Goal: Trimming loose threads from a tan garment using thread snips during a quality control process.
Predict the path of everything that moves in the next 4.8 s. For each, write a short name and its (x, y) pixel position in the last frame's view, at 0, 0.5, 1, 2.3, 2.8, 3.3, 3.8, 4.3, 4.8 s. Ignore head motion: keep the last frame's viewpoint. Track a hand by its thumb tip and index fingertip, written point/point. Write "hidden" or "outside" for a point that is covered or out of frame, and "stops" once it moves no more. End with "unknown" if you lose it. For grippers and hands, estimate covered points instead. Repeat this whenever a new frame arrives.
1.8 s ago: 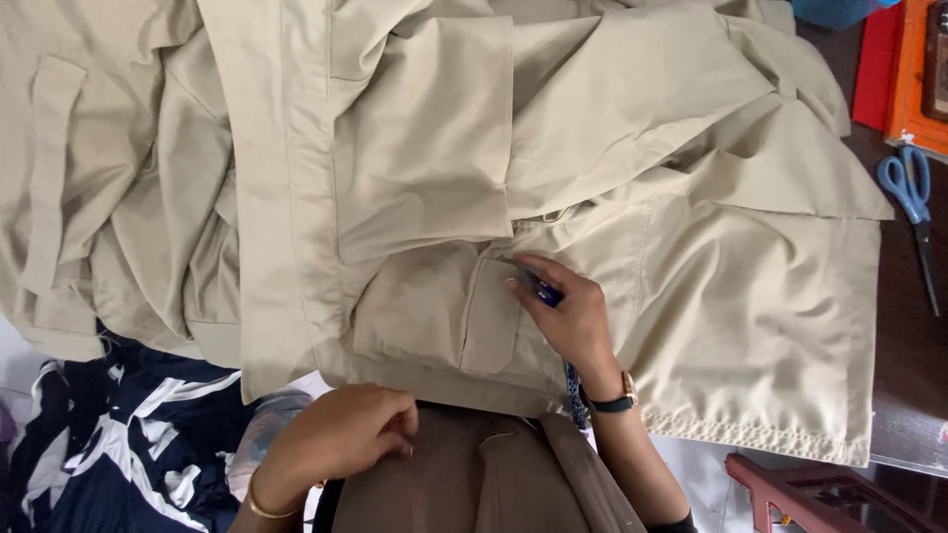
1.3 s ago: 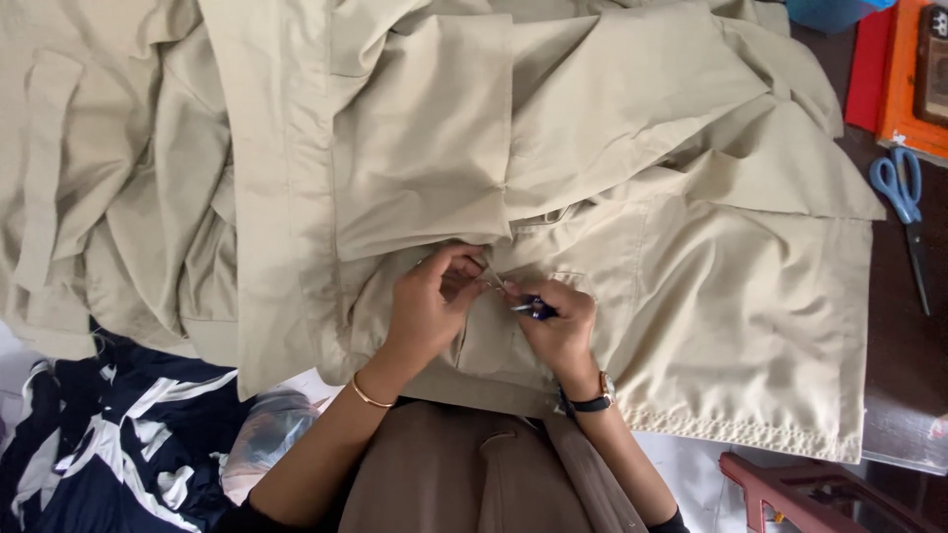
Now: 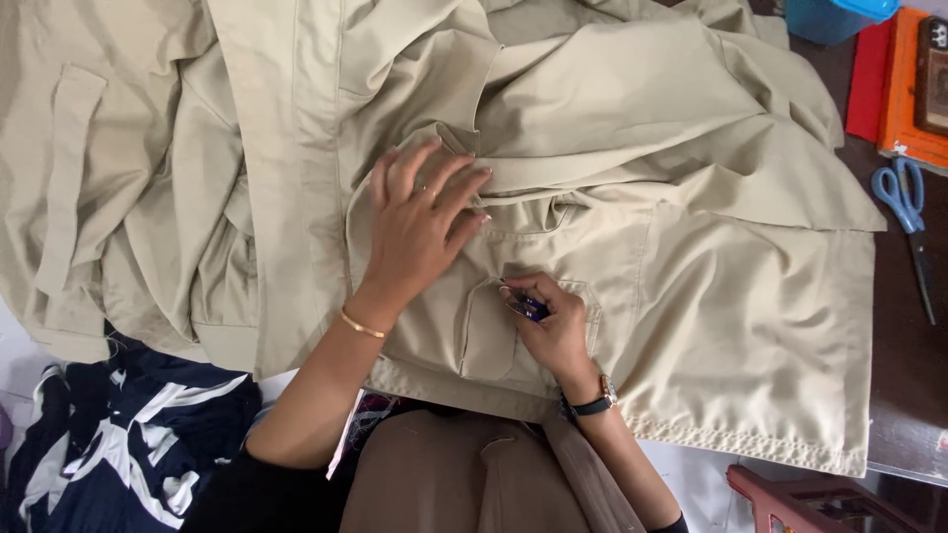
tan collared shirt: (560, 215) (556, 210) (556, 224) (548, 222) (547, 223) (543, 222) (542, 222) (541, 216) (548, 209)
dark thread snips with blue lanyard: (529, 305) (526, 309) (532, 298) (502, 283) (499, 275) (536, 306) (527, 275) (586, 277) (861, 453)
left hand: (487, 210)/(487, 174) (448, 185)/(452, 192) (460, 238)/(464, 250) (459, 240)/(468, 230) (459, 246)/(465, 237) (463, 253)/(469, 243) (465, 261)/(468, 252) (463, 269)/(469, 261) (482, 318)/(490, 310)
right hand: (504, 292)/(504, 276) (504, 298)/(503, 283) (495, 294)/(510, 278) (479, 283)/(500, 268) (478, 275)/(497, 268) (511, 300)/(520, 289) (484, 255)/(481, 249) (555, 280)/(545, 285) (818, 423)/(820, 444)

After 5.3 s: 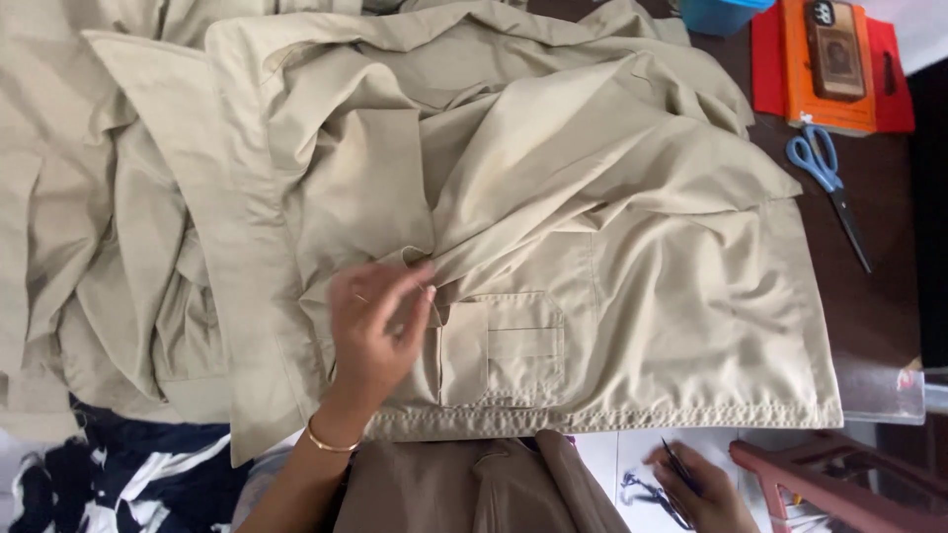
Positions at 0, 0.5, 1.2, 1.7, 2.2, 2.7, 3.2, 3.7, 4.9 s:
tan collared shirt: (504, 230) (505, 238) (499, 233) (502, 226) (502, 227) (502, 226) (493, 237) (484, 212) (486, 207)
dark thread snips with blue lanyard: (681, 469) (587, 352) (514, 274) (478, 252) (478, 287) (453, 293) (807, 441) (843, 492) (694, 210)
left hand: (430, 289)/(429, 268) (425, 294)/(433, 287) (414, 285)/(414, 282) (403, 287)/(405, 286) (402, 287)/(403, 285) (404, 287)/(403, 285) (407, 294)/(410, 288) (407, 290)/(405, 286) (398, 288)/(399, 289)
right hand: (657, 469)/(651, 467) (572, 331)/(565, 297) (483, 261)/(479, 249) (445, 236)/(447, 235) (446, 279)/(439, 278) (432, 283)/(431, 282) (772, 422)/(776, 438) (821, 457)/(831, 510) (683, 199)/(679, 179)

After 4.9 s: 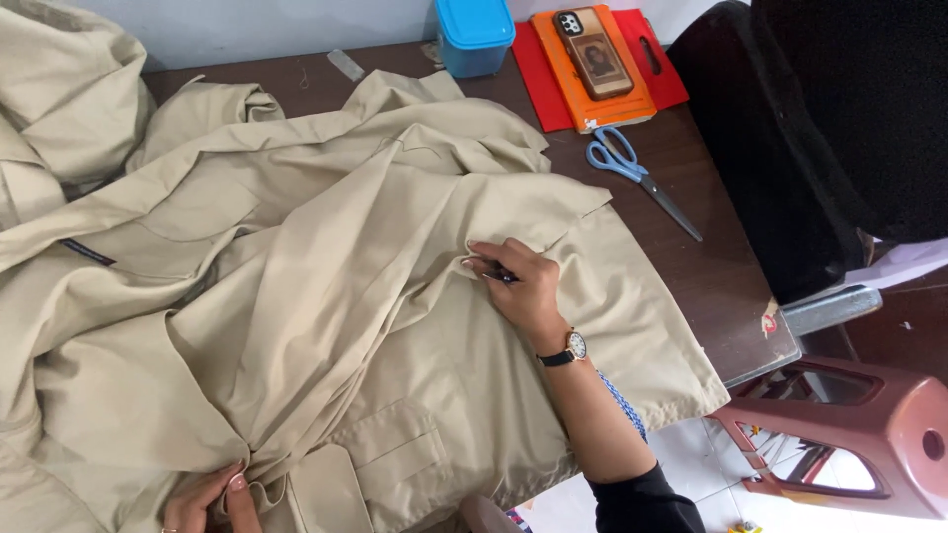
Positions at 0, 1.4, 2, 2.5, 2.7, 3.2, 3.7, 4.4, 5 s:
tan collared shirt: (318, 326) (320, 351) (335, 341) (325, 352) (321, 360) stops
dark thread snips with blue lanyard: (502, 272) (668, 434) (470, 297) (539, 313) (560, 338) (521, 420) (518, 378) (499, 357) (487, 362)
left hand: (230, 473)/(236, 470) (218, 492)/(216, 488) (216, 495)/(212, 497) (214, 497)/(209, 501) (220, 510)/(196, 505) (475, 369)/(488, 365) (468, 373)/(468, 362) (482, 378)/(486, 369) outside
right hand: (491, 262)/(473, 250) (642, 443)/(647, 450) (434, 309)/(443, 315) (517, 318)/(516, 321) (530, 339)/(531, 350) (483, 413)/(483, 413) (501, 372)/(506, 359) (495, 361)/(500, 360) (464, 362)/(479, 352)

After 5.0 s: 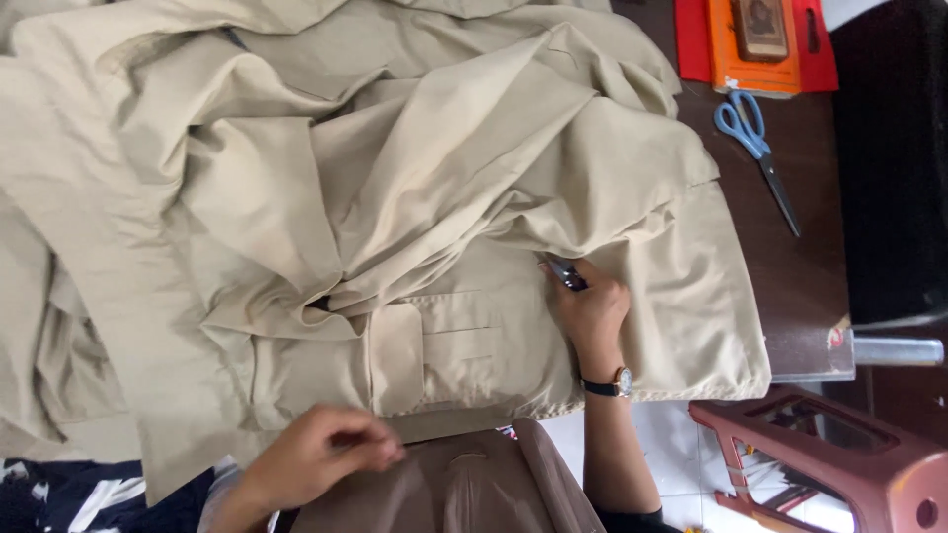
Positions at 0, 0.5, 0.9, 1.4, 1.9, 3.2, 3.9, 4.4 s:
tan collared shirt: (415, 222) (415, 222) (415, 222) (415, 222) (419, 226) (405, 240) (391, 233) (388, 237)
dark thread snips with blue lanyard: (566, 274) (597, 284) (688, 400) (506, 337) (423, 284) (433, 335) (399, 303) (357, 302)
left hand: (397, 456)/(396, 463) outside unknown
right hand: (544, 267)/(560, 263) (572, 280)/(572, 275) (659, 401)/(653, 403) (468, 334)/(475, 327) (393, 284)/(392, 285) (409, 347)/(422, 332) (383, 303)/(383, 291) (338, 299)/(344, 301)

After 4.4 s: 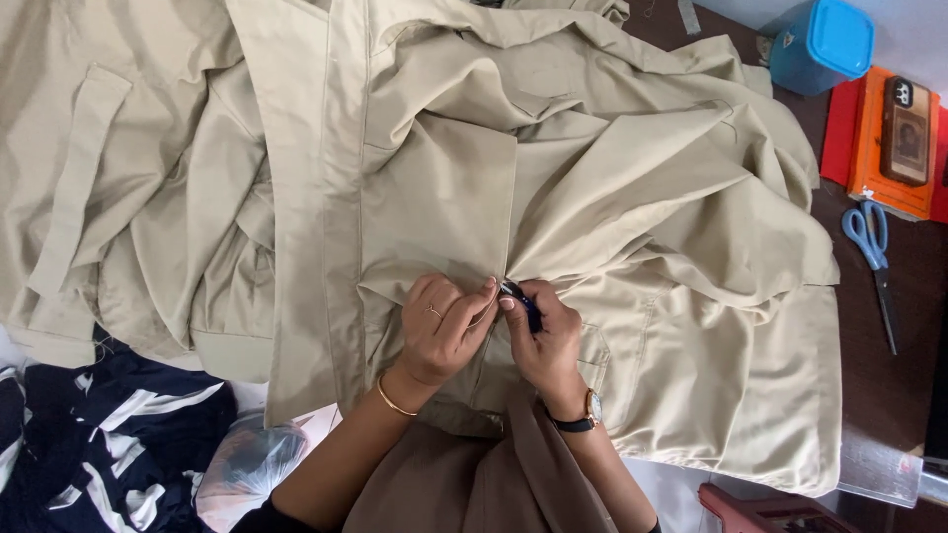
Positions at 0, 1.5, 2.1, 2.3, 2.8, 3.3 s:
tan collared shirt: (563, 252) (557, 261) (573, 262) stops
dark thread snips with blue lanyard: (523, 302) (531, 368) (442, 246) (442, 235) (464, 262) (443, 252)
left hand: (490, 278)/(487, 303) (284, 139)/(243, 138) (351, 234)/(329, 186) (359, 249)/(355, 222) (414, 257)/(418, 247) (373, 236)/(371, 233)
right hand: (509, 295)/(510, 297) (499, 364)/(522, 382) (385, 225)/(397, 199) (398, 214)/(403, 216) (440, 233)/(438, 253) (423, 254)/(428, 252)

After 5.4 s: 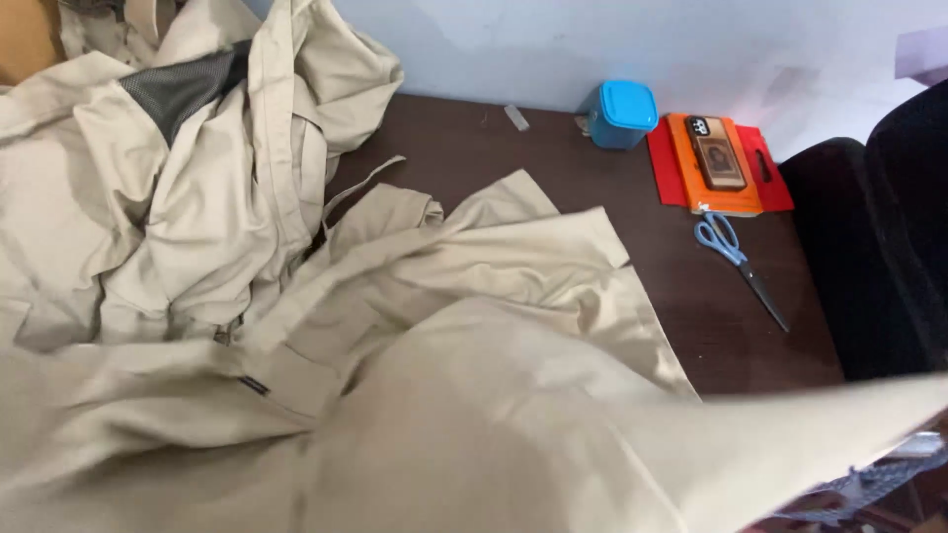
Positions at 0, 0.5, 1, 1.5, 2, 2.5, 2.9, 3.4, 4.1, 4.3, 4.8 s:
tan collared shirt: hidden hidden (466, 330) (443, 331) (461, 326) (460, 334) (439, 356) (427, 352) (458, 342) (457, 346) (448, 345)
dark thread snips with blue lanyard: hidden hidden (809, 436) (718, 309) (883, 346) (822, 421) (637, 393) (528, 390) (310, 436) (317, 430) (308, 521)

